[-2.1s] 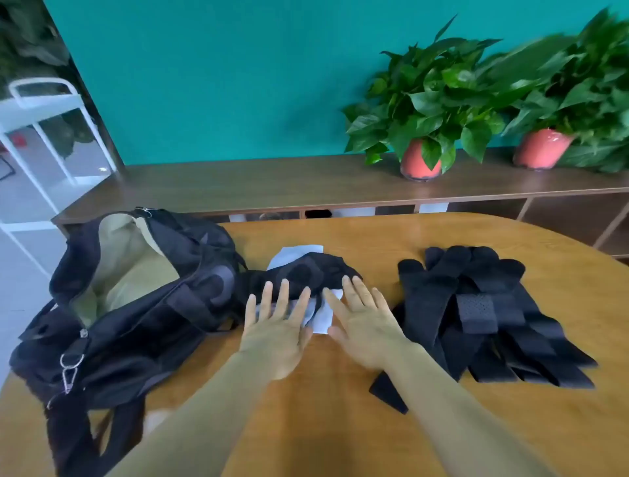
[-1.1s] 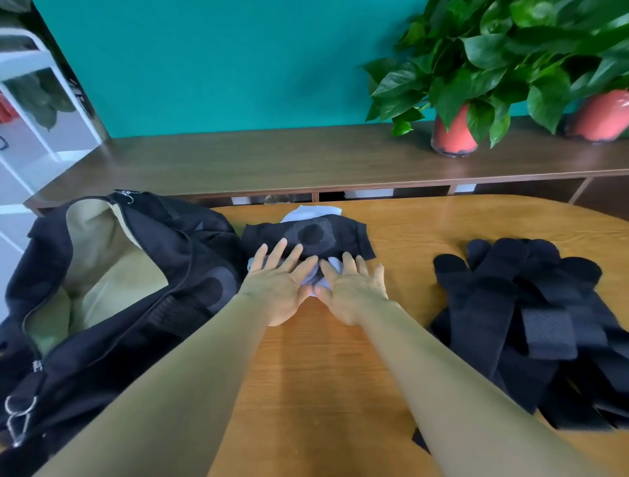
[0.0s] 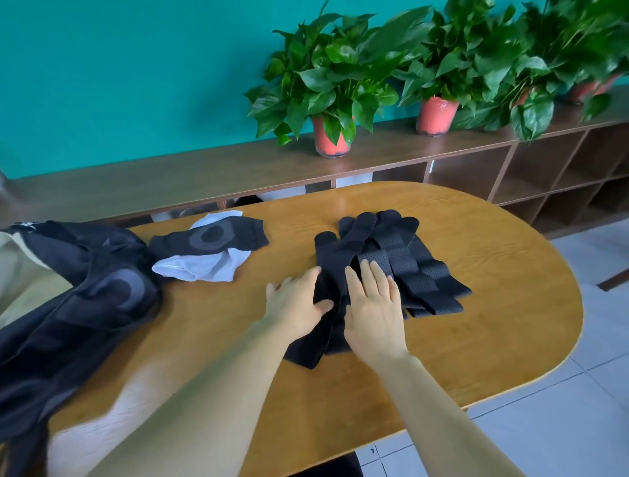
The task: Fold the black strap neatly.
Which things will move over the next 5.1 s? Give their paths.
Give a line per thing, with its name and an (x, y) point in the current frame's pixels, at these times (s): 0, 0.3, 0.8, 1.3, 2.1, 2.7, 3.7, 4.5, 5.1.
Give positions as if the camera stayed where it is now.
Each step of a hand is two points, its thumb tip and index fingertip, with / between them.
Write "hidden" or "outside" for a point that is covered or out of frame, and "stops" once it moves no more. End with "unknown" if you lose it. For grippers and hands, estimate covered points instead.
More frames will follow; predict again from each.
black elastic strap: (326, 290) (328, 299) (258, 355) (245, 374) (251, 371) (253, 364) (248, 369) (244, 362) (245, 356)
left hand: (331, 294)/(319, 260) (325, 275)/(318, 255) (253, 331)/(244, 305) (239, 408)/(250, 357) (257, 433)/(250, 362) (255, 434)/(255, 374) (212, 463)/(245, 391) (238, 396)/(234, 383) (243, 410)/(250, 381)
right hand: (355, 316)/(354, 275) (347, 310)/(354, 272) (320, 316)/(323, 279) (273, 353)/(270, 317) (257, 396)/(252, 343) (249, 345)/(248, 313) (288, 379)/(258, 346) (265, 391)/(268, 376) (269, 396)/(271, 376)

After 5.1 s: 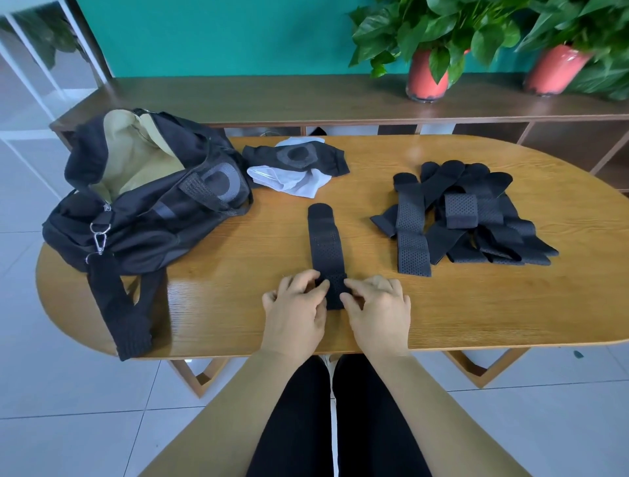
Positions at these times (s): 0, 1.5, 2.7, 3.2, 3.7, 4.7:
black elastic strap: (327, 258) (334, 266) (338, 282) (339, 275) (341, 275) (339, 291)
left hand: (321, 299)/(329, 279) (326, 291)/(321, 297) (339, 309)/(329, 304) (326, 289)/(311, 312) (325, 294)/(335, 274) (325, 290)/(313, 308)
right hand: (343, 295)/(347, 280) (347, 290)/(350, 283) (357, 313)/(351, 306) (357, 291)/(355, 299) (352, 296)/(351, 280) (354, 297)/(354, 295)

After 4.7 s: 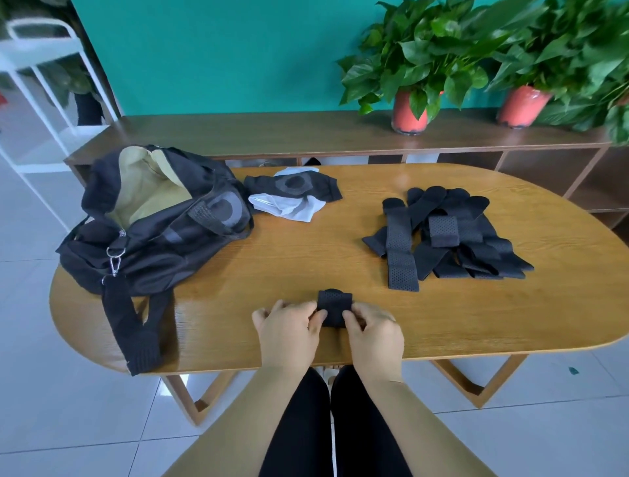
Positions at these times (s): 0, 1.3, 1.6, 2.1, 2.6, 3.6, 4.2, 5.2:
black elastic strap: (334, 307) (223, 298) (203, 295) stops
black elastic strap: (400, 244) (400, 244) (400, 244) (400, 244) (399, 244) (332, 256) (346, 262) (360, 270)
black elastic strap: hidden hidden hidden (403, 223) (403, 223) (403, 223) (417, 226) (425, 230)
left hand: (322, 305)/(311, 323) (203, 315)/(215, 313) (178, 323)/(189, 312) (271, 299)/(270, 283) (402, 257)/(390, 245) (335, 273)/(326, 255) (360, 290)/(363, 265) (371, 313)/(378, 296)
right hand: (349, 312)/(348, 310) (251, 302)/(227, 287) (237, 304)/(206, 282) (314, 286)/(291, 257) (429, 274)/(423, 247) (403, 268)/(396, 249) (404, 267)/(398, 253) (367, 276)/(353, 259)

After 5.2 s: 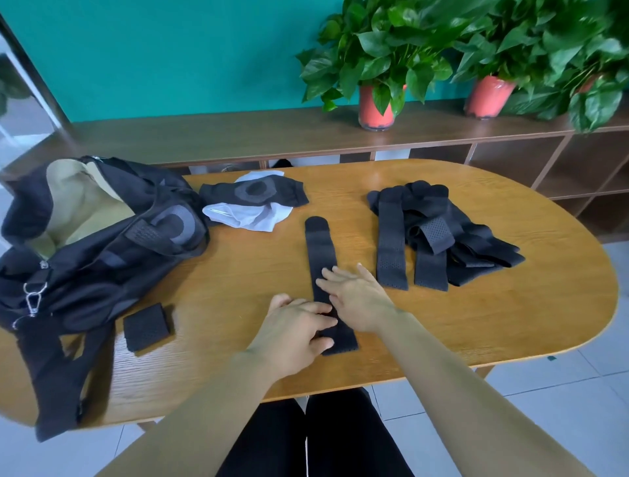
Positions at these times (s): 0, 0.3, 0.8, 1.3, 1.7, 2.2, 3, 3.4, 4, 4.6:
black elastic strap: (326, 282) (327, 282) (326, 285) (326, 294) (310, 285) (325, 284) (325, 284) (321, 283) (310, 286) (310, 285)
left hand: (336, 333)/(344, 312) (337, 332)/(342, 314) (319, 326)/(326, 311) (331, 355)/(331, 312) (313, 313)/(297, 337) (320, 305)/(305, 306) (315, 306)/(315, 290) (315, 333)/(320, 314) (299, 316)/(296, 314) (302, 308)/(294, 278)
right hand: (332, 290)/(317, 272) (325, 265)/(311, 246) (347, 258)/(333, 233) (346, 354)/(336, 312) (334, 312)/(336, 318) (330, 304)/(332, 314) (339, 309)/(341, 319) (339, 306)/(341, 310) (327, 312)/(329, 320) (328, 306)/(332, 296)

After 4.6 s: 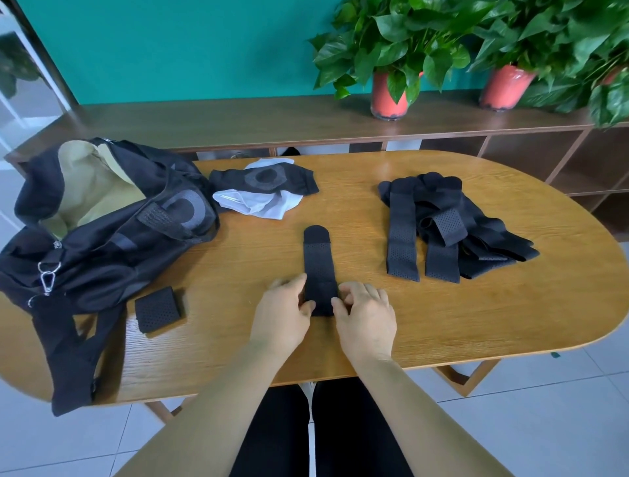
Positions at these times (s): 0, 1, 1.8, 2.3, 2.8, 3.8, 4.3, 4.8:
black elastic strap: (319, 273) (317, 292) (309, 284) (311, 283) (312, 285) (307, 282) (310, 281) (295, 280)
left hand: (311, 295)/(304, 266) (309, 325)/(311, 323) (305, 303)/(297, 274) (310, 310)/(313, 281) (301, 293)/(297, 311) (292, 279)/(292, 289) (291, 283)/(302, 268) (283, 289)/(290, 270)
right hand: (338, 294)/(341, 285) (338, 320)/(333, 298) (328, 295)/(331, 280) (338, 307)/(328, 279) (325, 292)/(326, 287) (315, 270)/(322, 284) (325, 266)/(327, 258) (303, 291)/(295, 274)

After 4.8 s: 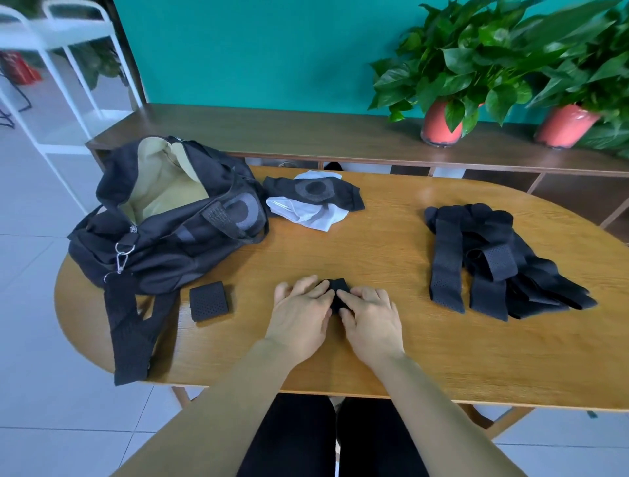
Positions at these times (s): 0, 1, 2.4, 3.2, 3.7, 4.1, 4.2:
black elastic strap: (337, 293) (240, 271) (241, 281) stops
black elastic strap: (447, 258) (447, 258) (411, 280) (375, 292) (383, 292) (380, 297) (379, 292)
left hand: (328, 301)/(335, 282) (239, 299)/(255, 263) (403, 277)/(409, 257) (373, 262)/(371, 246) (371, 311)/(381, 307) (374, 349)/(377, 340) (373, 348)/(375, 340)
right hand: (345, 305)/(338, 288) (287, 288)/(275, 264) (453, 271)/(443, 265) (443, 267)/(440, 247) (409, 301)/(395, 278) (385, 321)/(370, 307) (384, 303)/(369, 286)

